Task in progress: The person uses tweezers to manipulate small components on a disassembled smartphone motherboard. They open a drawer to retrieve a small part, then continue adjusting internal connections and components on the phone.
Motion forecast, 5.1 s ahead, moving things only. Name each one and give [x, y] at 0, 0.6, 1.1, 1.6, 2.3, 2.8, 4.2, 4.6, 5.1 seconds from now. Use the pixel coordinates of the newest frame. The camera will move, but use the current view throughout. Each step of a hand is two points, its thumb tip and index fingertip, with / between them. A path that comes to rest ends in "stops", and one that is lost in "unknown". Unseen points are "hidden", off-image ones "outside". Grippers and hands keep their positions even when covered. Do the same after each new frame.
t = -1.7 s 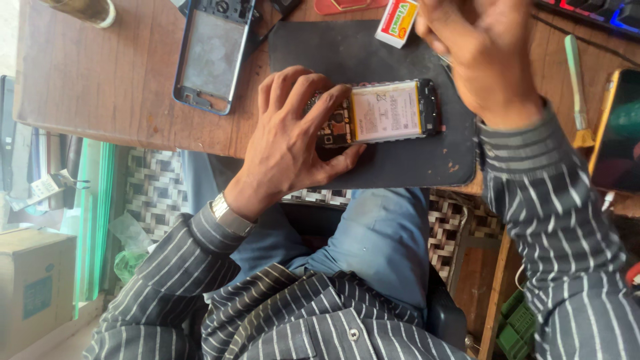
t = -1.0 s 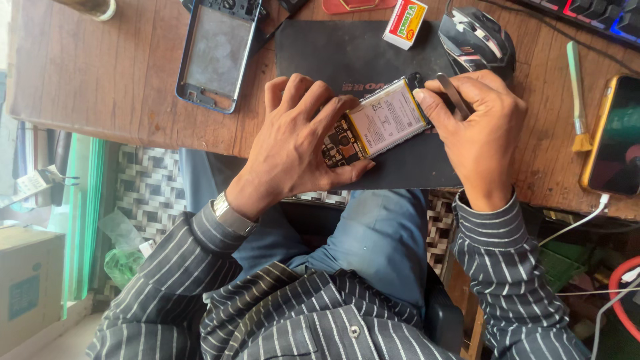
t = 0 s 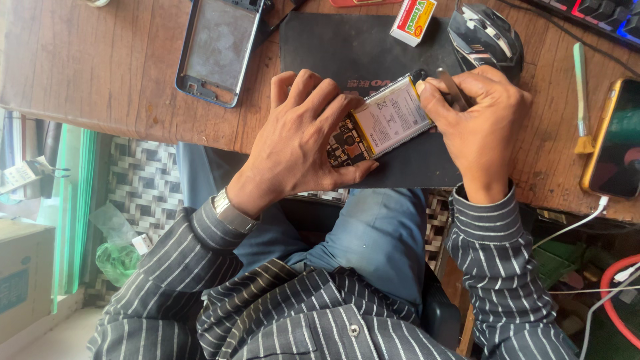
disassembled smartphone with exposed battery: [381, 120] [380, 119] [382, 119] [383, 119] [382, 120] [382, 119] [382, 127] [384, 131] [389, 138]
curved metal tweezers: [456, 94] [462, 94] [459, 92] [455, 92] [462, 89] [459, 90] [445, 95] [444, 91] [428, 101]
left hand: [374, 169]/[357, 102] [374, 169]/[357, 103] [376, 169]/[357, 104] [377, 169]/[358, 104] [377, 169]/[355, 106] [376, 169]/[355, 106] [375, 175]/[350, 120] [372, 175]/[350, 126] [369, 183]/[359, 137]
right hand: [431, 88]/[439, 86] [432, 87]/[439, 80] [429, 90]/[438, 82] [433, 87]/[441, 89] [428, 85]/[435, 76] [431, 87]/[438, 77] [421, 84]/[429, 76] [416, 82]/[426, 69] [405, 84]/[411, 75]

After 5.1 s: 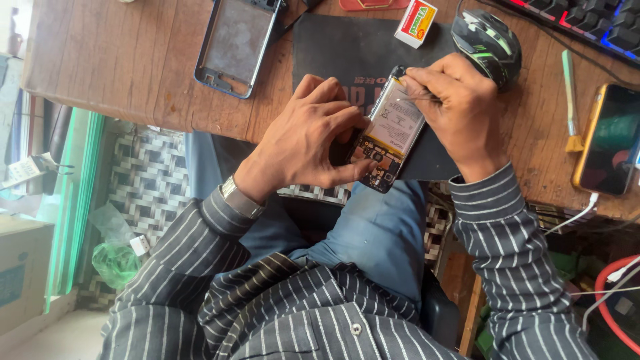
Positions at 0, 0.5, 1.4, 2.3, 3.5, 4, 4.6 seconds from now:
curved metal tweezers: [428, 97] [422, 102] [439, 92] [441, 96] [476, 73] [470, 82] [469, 86]
left hand: [372, 170]/[363, 128] [365, 170]/[365, 131] [373, 174]/[367, 138] [378, 111]/[384, 79] [383, 114]/[387, 75] [385, 113]/[400, 74] [386, 115]/[399, 75]
right hand: [407, 81]/[413, 72] [404, 87]/[407, 73] [410, 84]/[412, 71] [407, 82]/[415, 70] [444, 74]/[457, 66] [438, 81]/[447, 74] [438, 86]/[455, 80]

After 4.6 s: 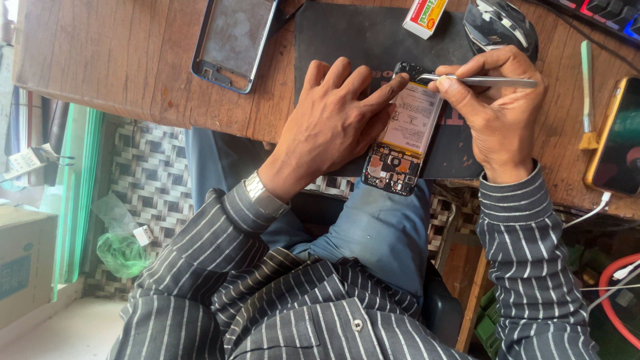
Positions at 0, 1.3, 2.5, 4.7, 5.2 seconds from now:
disassembled smartphone with exposed battery: [405, 129] [406, 128] [406, 130] [398, 144] [400, 145]
curved metal tweezers: [478, 81] [485, 66] [499, 54] hidden hidden
left hand: [391, 110]/[405, 69] [392, 111]/[406, 69] [392, 113]/[402, 63] [377, 128]/[368, 111] [381, 133]/[375, 90]
right hand: [446, 80]/[465, 74] [457, 68]/[470, 64] [467, 60]/[474, 56] unknown

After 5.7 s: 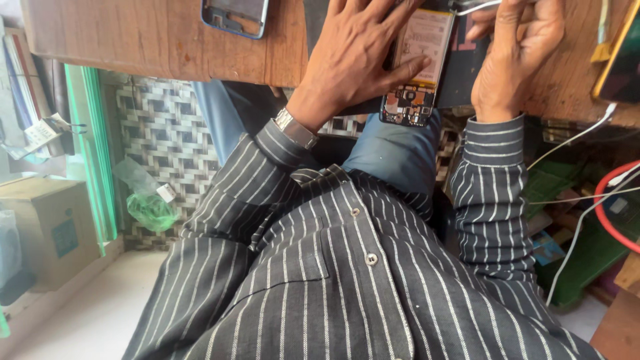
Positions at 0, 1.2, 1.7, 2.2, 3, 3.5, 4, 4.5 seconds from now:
disassembled smartphone with exposed battery: hidden [409, 49] [386, 51] [390, 50] [394, 55] stops
curved metal tweezers: [490, 4] outside [470, 29] [442, 38] [448, 39] stops
right hand: outside outside [439, 43]/[478, 53] [423, 37]/[447, 35] [428, 34]/[447, 31] [429, 32]/[447, 30] stops

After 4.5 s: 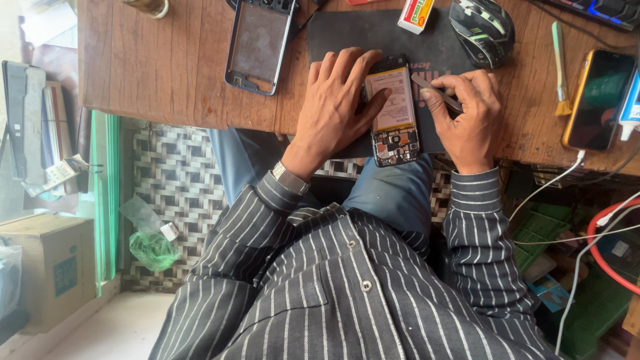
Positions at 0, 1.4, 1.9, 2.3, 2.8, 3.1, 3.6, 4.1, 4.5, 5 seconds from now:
disassembled smartphone with exposed battery: [391, 110] [392, 92] [387, 77] [381, 77] stops
curved metal tweezers: [441, 95] [453, 89] [452, 80] [448, 76] stops
left hand: [388, 94]/[376, 52] [391, 102]/[387, 61] [391, 103]/[394, 89] [384, 104]/[391, 95] [379, 111]/[386, 102] [380, 110]/[382, 101] [379, 113]/[390, 94] [379, 111]/[388, 94] [370, 109]/[385, 94] [376, 105]/[378, 97]
right hand: [422, 90]/[438, 90] [452, 99]/[461, 94] [454, 88]/[459, 77] [447, 85]/[454, 73] [446, 83]/[453, 73] [445, 82]/[453, 72] [447, 79]/[454, 68] [447, 82]/[452, 71] [448, 86]/[453, 76] [448, 86]/[451, 76]

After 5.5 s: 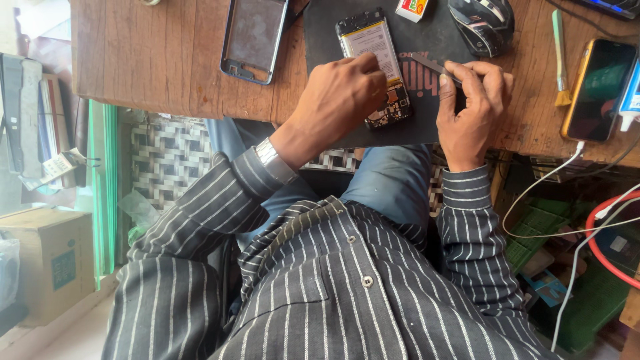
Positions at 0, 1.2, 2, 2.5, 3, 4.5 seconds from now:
left hand: [380, 93]/[373, 89] [378, 102]/[384, 93] [374, 88]/[381, 84] [380, 81]/[380, 78] [355, 86]/[361, 73] [378, 98]/[377, 74]
right hand: [443, 79]/[448, 68] [441, 79]/[446, 68] [438, 78]/[442, 70] [437, 79]/[441, 71] [439, 83]/[449, 72] [397, 107]/[403, 91]

